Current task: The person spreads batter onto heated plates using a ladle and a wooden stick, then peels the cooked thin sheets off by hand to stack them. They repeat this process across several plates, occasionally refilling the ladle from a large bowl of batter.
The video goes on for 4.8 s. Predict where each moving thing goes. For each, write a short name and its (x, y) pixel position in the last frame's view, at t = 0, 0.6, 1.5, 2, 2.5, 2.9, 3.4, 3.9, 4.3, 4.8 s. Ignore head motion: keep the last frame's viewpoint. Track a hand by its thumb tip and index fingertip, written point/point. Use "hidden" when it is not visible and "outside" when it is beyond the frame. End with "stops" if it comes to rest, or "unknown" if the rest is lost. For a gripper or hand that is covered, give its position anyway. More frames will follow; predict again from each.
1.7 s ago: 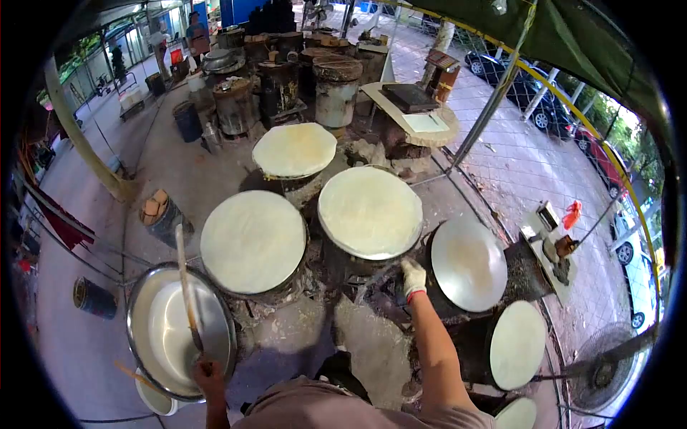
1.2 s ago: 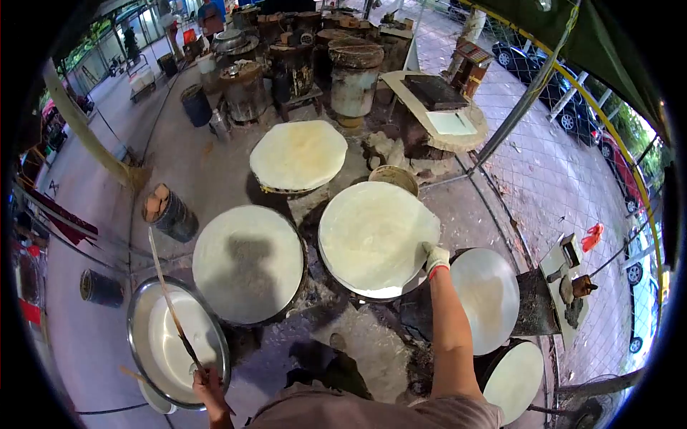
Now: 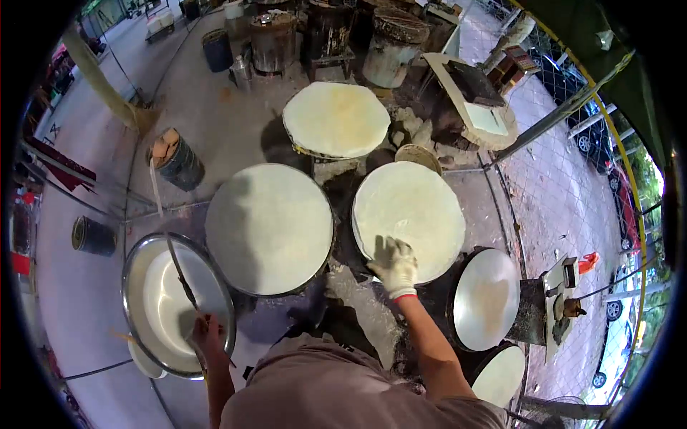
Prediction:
long flat wooden stick: (173, 257) (162, 286) (164, 281) (161, 274) (185, 249) (301, 250) (415, 397) outside outside outside
thin round cooked sheet: (409, 221) (401, 219) (374, 80) (334, 117) stops
left hand: (211, 316)/(212, 318) (203, 339)/(204, 341) (204, 311)/(207, 315) (210, 311)/(211, 314) (222, 300)/(220, 303) (271, 318)/(264, 313) (336, 408)/(344, 392) outside outside (211, 404)/(202, 400)
right hand: (374, 265)/(391, 240) (409, 227)/(416, 225) (420, 47)/(422, 51) (380, 124)/(381, 129) (393, 120)/(397, 124) (293, 310)/(300, 280) (390, 413)/(402, 401) outside outside outside

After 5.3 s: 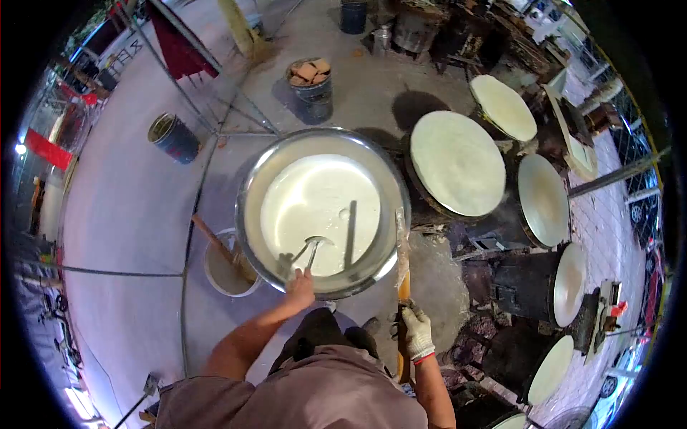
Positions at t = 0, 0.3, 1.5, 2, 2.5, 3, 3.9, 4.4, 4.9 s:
long flat wooden stick: (404, 287) (400, 285) (347, 269) (347, 176) (402, 252) (472, 387) outside outside outside
metal ladle with yellow handle: (310, 261) (293, 260) (315, 260) (308, 136) (342, 210) (445, 340) outside outside outside
left hand: (307, 291)/(306, 272) (277, 289)/(274, 285) (311, 273)/(305, 278) (267, 191)/(261, 193) (323, 249)/(317, 250) (437, 396)/(437, 393) outside outside outside
right hand: (405, 309)/(404, 303) (404, 306)/(402, 299) (347, 273)/(351, 278) (354, 206)/(347, 208) (403, 280)/(401, 273) (451, 406)/(462, 398) outside outside outside

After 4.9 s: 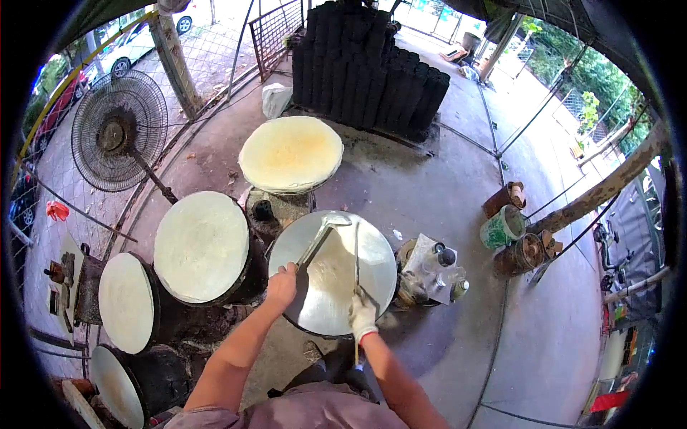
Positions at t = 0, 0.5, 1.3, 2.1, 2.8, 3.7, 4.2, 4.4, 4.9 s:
long flat wooden stick: (356, 287) (368, 287) (338, 270) (330, 275) (331, 280) (371, 297) (365, 349) (313, 363) (336, 349)
metal ladle with yellow handle: (312, 248) (286, 255) (262, 286) (252, 303) (268, 335) (318, 360) (286, 372) (242, 387) (218, 428)
left hand: (290, 279)/(290, 271) (253, 288)/(262, 267) (244, 327)/(243, 307) (278, 338)/(276, 338) (299, 370)/(293, 369) (329, 406)/(322, 402) (298, 413)/(290, 406) outside/(269, 424) outside
right hand: (357, 299)/(357, 294) (364, 294)/(365, 286) (345, 285)/(344, 279) (355, 287)/(352, 286) (355, 282)/(355, 286) (382, 296)/(377, 297) (369, 363)/(366, 362) (313, 369)/(311, 367) (329, 360)/(327, 362)

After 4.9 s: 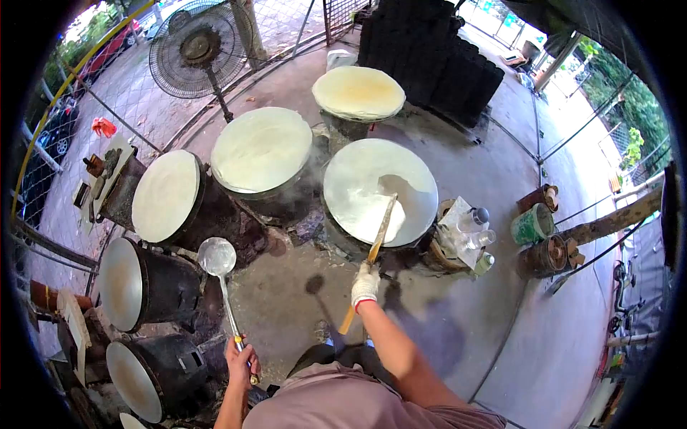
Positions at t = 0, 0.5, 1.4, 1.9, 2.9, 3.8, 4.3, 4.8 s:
long flat wooden stick: (374, 253) (382, 267) (443, 230) (434, 231) (416, 208) (438, 234) (432, 227) (291, 280)
metal ladle with yellow handle: (229, 306) (291, 303) (387, 272) (351, 267) (382, 275) (399, 217) (364, 287) (227, 350)
left hand: (250, 346)/(245, 338) (316, 344)/(308, 335) (404, 315)/(395, 306) (364, 310)/(360, 302) (392, 303)/(391, 304) (406, 257)/(406, 260) (380, 306)/(378, 314) (250, 362)/(250, 365)
right hand: (365, 263)/(361, 267) (388, 288)/(386, 288) (451, 245)/(450, 242) (433, 239)/(431, 235) (426, 217)/(422, 214) (439, 240)/(435, 235) (431, 243)/(427, 235) (319, 292)/(314, 285)

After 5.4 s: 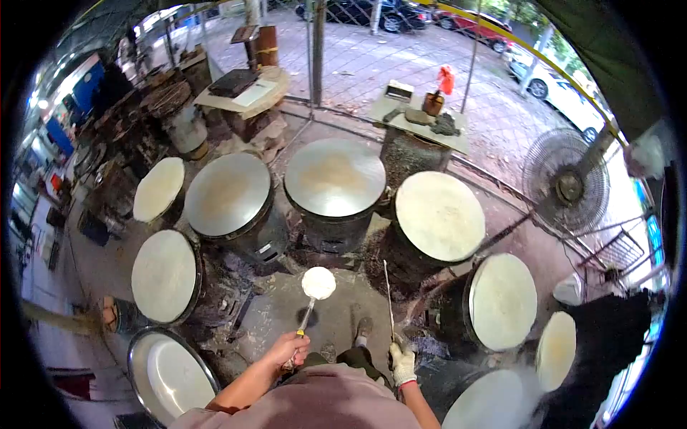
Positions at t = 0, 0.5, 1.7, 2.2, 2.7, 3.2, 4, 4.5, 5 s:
long flat wooden stick: (391, 320) (389, 260) (366, 239) (373, 265) (409, 304) (436, 300) (444, 297) (443, 288) (440, 271)
metal ladle with yellow handle: (307, 315) (321, 272) (382, 252) (406, 269) (425, 282) (446, 275) (455, 274) (456, 267) (457, 256)
left hand: (308, 341)/(306, 340) (321, 295)/(319, 298) (367, 266)/(357, 274) (392, 281)/(388, 290) (414, 291)/(412, 300) (437, 283)/(439, 293) (447, 284)/(446, 293) (448, 276)/(447, 286) (448, 262)/(445, 272)
right hand: (394, 345)/(395, 335) (399, 278)/(396, 270) (379, 274)/(395, 262) (399, 302)/(401, 286) (501, 336)/(504, 332) (536, 317)/(534, 318) (530, 318)/(527, 322) (532, 335)/(529, 339) (466, 335)/(467, 329)

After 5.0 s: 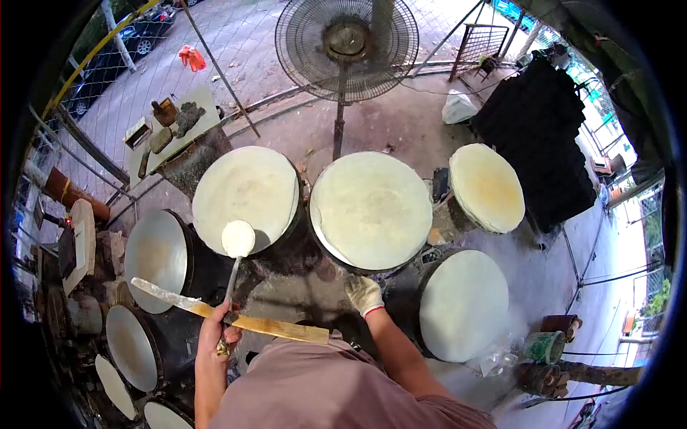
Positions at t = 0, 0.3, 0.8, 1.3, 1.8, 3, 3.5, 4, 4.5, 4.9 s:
long flat wooden stick: (225, 316) (213, 319) (198, 316) (191, 316) (181, 332) (177, 308) (250, 279) (290, 277) (251, 264) (298, 183)
metal ladle with yellow handle: (231, 282) (218, 285) (202, 286) (193, 289) (180, 304) (177, 278) (250, 244) (291, 235) (277, 234) (241, 191)
thin round cooked sheet: (245, 198) (245, 198) (245, 198) (245, 198) (245, 198) (325, 188) (525, 134) (498, 184) (486, 185) (486, 185)
left hand: (224, 301)/(234, 308) (212, 304)/(221, 312) (200, 303)/(208, 312) (196, 304)/(202, 311) (182, 321)/(190, 326) (177, 295)/(184, 300) (240, 263)/(251, 269) (279, 258)/(292, 264) (283, 256)/(287, 265) (246, 227)/(245, 223)
right hand: (364, 276)/(358, 273) (362, 275)/(355, 268) (362, 274)/(355, 270) (350, 302)/(343, 303) (281, 220)/(286, 214) (374, 149)/(377, 150) (532, 161)/(532, 159) (486, 198)/(485, 197) (302, 287)/(285, 247) (302, 219)/(302, 206)

